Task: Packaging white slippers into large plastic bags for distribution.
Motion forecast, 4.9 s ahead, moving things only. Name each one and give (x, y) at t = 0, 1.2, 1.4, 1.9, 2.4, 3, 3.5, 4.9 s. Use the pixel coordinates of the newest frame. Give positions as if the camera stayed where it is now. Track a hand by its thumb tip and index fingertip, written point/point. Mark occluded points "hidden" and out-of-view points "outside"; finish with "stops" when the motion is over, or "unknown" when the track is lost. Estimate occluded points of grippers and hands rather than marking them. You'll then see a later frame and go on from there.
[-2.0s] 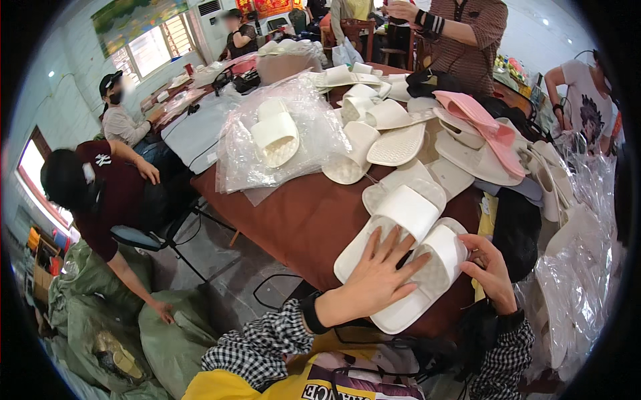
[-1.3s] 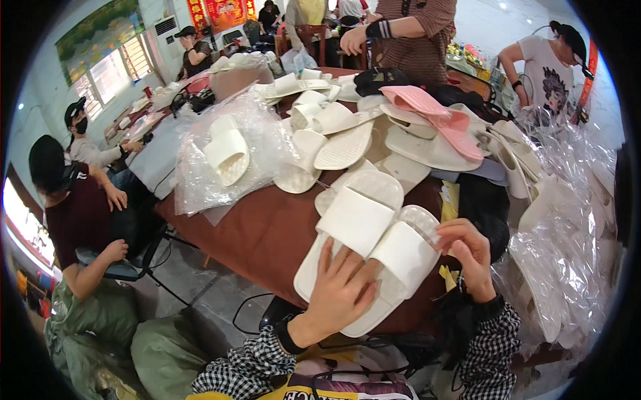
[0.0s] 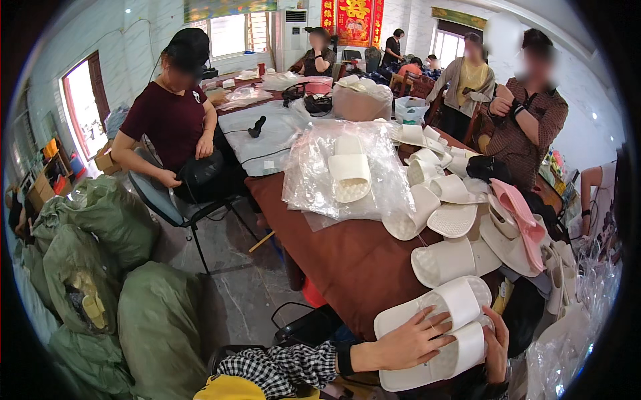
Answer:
pair of white slippers: (439, 332) (450, 326) (446, 322) (400, 124) (402, 141) (406, 156) stops
left hand: (438, 354)/(451, 337) (437, 352)/(455, 340) (423, 344)/(446, 333) (378, 125)/(384, 108) (406, 138)/(399, 128) (356, 154)/(360, 136) (349, 205)/(354, 166) (470, 254)/(472, 263)
right hand: (487, 333)/(492, 306) (489, 332)/(488, 328) (492, 334)/(490, 313) (484, 335)/(475, 316) (476, 339)/(467, 323) (467, 342)/(460, 326) (465, 347)/(457, 333) (551, 304)/(552, 301)

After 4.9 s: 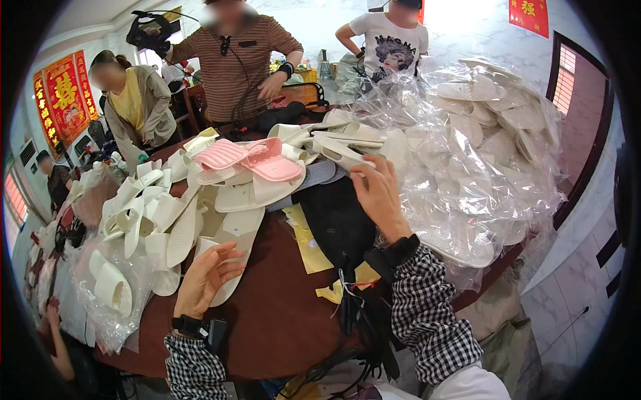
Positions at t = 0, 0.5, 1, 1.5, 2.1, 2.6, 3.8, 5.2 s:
white slipper: (396, 155) (402, 153) (375, 142) (359, 153) (345, 156) stops
clear plastic bag: (393, 108) (393, 108) (393, 108) (393, 108) (370, 103) (229, 158) (204, 210) (203, 191)
left hand: (213, 251)/(233, 246) (223, 258)/(239, 251) (228, 257)/(244, 251) (224, 259)/(240, 253) (232, 260)/(248, 254) (204, 252)/(203, 215) (201, 272)/(203, 278) (137, 257)/(131, 240)
right hand: (353, 175)/(352, 172) (386, 176)/(391, 170) (380, 163)/(384, 155) (360, 177)/(368, 171) (372, 124)/(373, 127) (277, 247)/(261, 236) (247, 105)/(255, 56) (270, 189)/(273, 175)

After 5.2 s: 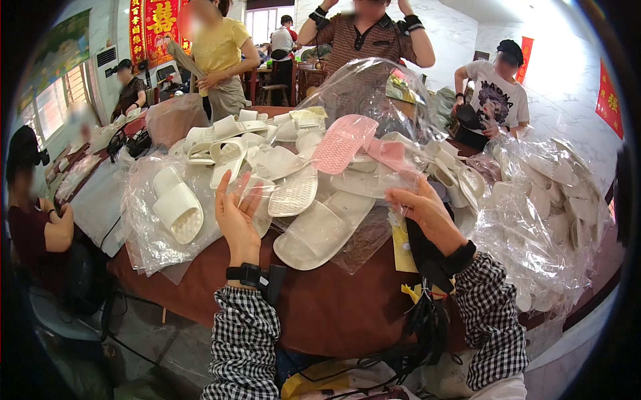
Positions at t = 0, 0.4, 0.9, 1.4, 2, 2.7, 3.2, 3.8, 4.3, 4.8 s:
white slipper: (177, 205) (177, 205) (177, 205) (177, 205) (177, 205) (187, 209) (184, 138) (181, 210) stops
clear plastic bag: (346, 160) (347, 159) (308, 168) (142, 168) (173, 189) (167, 202) (171, 197) (169, 215) stops
clear plastic bag: hidden hidden hidden hidden hidden hidden hidden hidden (536, 240) (548, 221)
left hand: (229, 191)/(227, 172) (237, 191)/(234, 173) (238, 244)/(221, 171) (134, 195)/(134, 183) (145, 215)/(141, 200) (146, 240)/(141, 221) (157, 244)/(147, 221) (141, 245)/(126, 221) outside outside
right hand: (401, 185)/(400, 174) (453, 138)/(444, 138) (401, 82)/(390, 81) (201, 230)/(200, 221) (171, 278)/(169, 276) (198, 203)/(175, 167) (217, 149)/(193, 103) (229, 234)/(212, 216) (470, 304)/(474, 263) (566, 269)/(573, 248)

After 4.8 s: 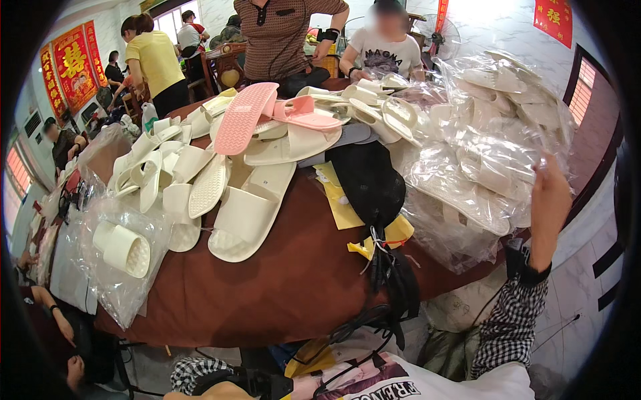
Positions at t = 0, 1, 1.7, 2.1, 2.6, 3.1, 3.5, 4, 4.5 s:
white slipper: (122, 248) (122, 248) (122, 248) (122, 248) (122, 248) (85, 144) (98, 249) (113, 260) (113, 260)
clear plastic bag: (496, 130) (269, 147) (185, 215) (85, 187) (107, 241) (118, 240) (119, 236) (111, 253) (111, 253)
right hand: (535, 177)/(536, 153) (351, 190)/(341, 169) (263, 113)/(267, 105) (164, 118)/(165, 122) (138, 246)/(113, 237) (130, 149)/(104, 111) (116, 263)/(93, 244) (170, 292)/(165, 276) (424, 249)/(429, 201)

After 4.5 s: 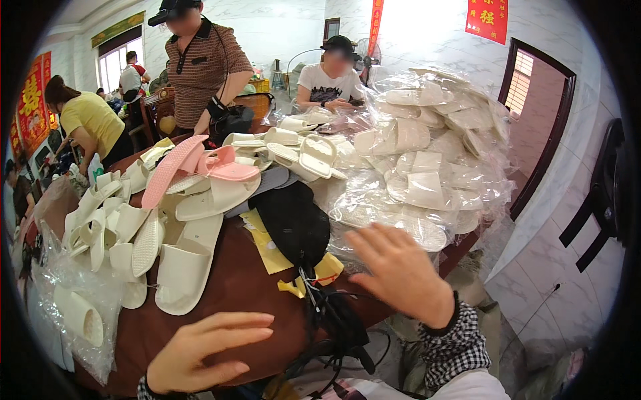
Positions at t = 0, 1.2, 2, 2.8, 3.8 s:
clear plastic bag: (393, 212) (407, 156) (233, 186) (271, 151) (255, 104)
pair of white slippers: (393, 215) (401, 152) (209, 195) (223, 173) (201, 205)
left hand: (242, 371)/(258, 333) (181, 263)/(191, 252) (177, 257)/(157, 224) (204, 227)/(193, 200) (241, 255)/(237, 220)
right hand: (353, 282)/(349, 236) (440, 187)/(440, 170) (290, 110)/(292, 97) (341, 96)/(340, 98) (328, 162)/(319, 154)

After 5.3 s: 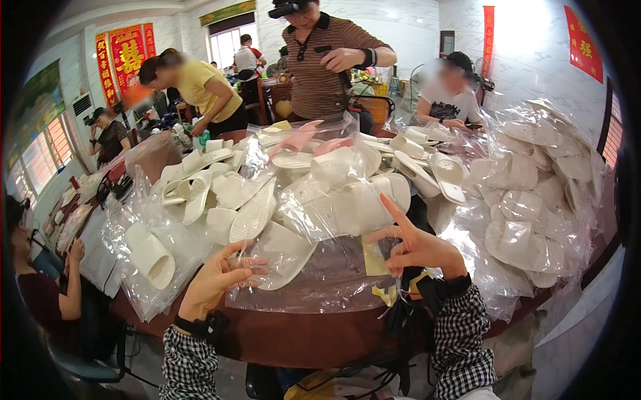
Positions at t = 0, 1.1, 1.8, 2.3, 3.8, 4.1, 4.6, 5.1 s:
white slipper: (150, 255) (150, 255) (150, 255) (150, 255) (186, 198) (159, 151) (176, 246) (158, 248)
clear plastic bag: (316, 220) (285, 261) (278, 295) (159, 286) (146, 245) stops
left hand: (252, 271)/(251, 243) (216, 285)/(232, 263) (204, 310)/(207, 268) (152, 318)/(151, 291) (151, 284)/(139, 261) (148, 282)/(145, 259) (155, 288)/(139, 258) (139, 288)/(126, 268)
right hand: (390, 262)/(386, 198) (370, 187)/(368, 189) (367, 181)/(368, 177) (181, 137)/(181, 125) (196, 196)/(194, 192) (164, 174)/(157, 159) (188, 263)/(169, 227) (204, 312)/(187, 279)

